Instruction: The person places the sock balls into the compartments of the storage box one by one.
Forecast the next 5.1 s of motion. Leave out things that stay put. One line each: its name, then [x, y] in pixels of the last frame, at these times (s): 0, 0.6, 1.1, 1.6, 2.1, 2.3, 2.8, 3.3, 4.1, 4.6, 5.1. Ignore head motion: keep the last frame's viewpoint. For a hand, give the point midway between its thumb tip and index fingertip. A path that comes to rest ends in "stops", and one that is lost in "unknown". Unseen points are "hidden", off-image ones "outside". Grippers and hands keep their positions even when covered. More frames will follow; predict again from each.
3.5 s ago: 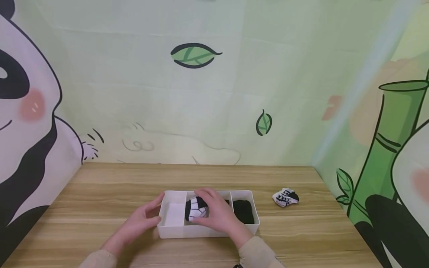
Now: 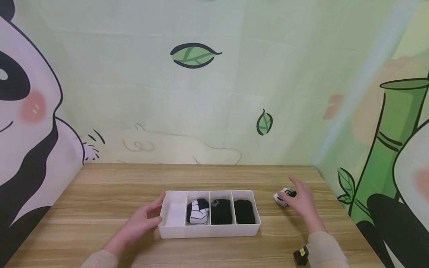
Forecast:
white sock ball with black lettering: [285, 197] [285, 195] [285, 196] [285, 196] [283, 196] [283, 196] [280, 196] [279, 195] [269, 189] [258, 189] [244, 192]
right hand: [277, 181] [277, 186] [277, 187] [276, 189] [275, 190] [274, 190] [271, 189] [270, 188] [261, 183] [250, 183] [237, 186]

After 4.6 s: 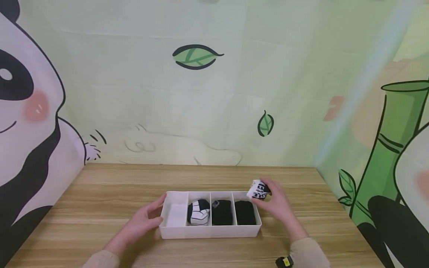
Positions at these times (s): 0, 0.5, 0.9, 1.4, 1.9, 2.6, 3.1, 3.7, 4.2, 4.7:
white sock ball with black lettering: [259, 190] [245, 193] [232, 194] [218, 198] [204, 202] [190, 204] [181, 206] [174, 209] stops
right hand: [250, 184] [237, 187] [226, 189] [214, 192] [200, 194] [186, 197] [178, 198] [172, 201] stops

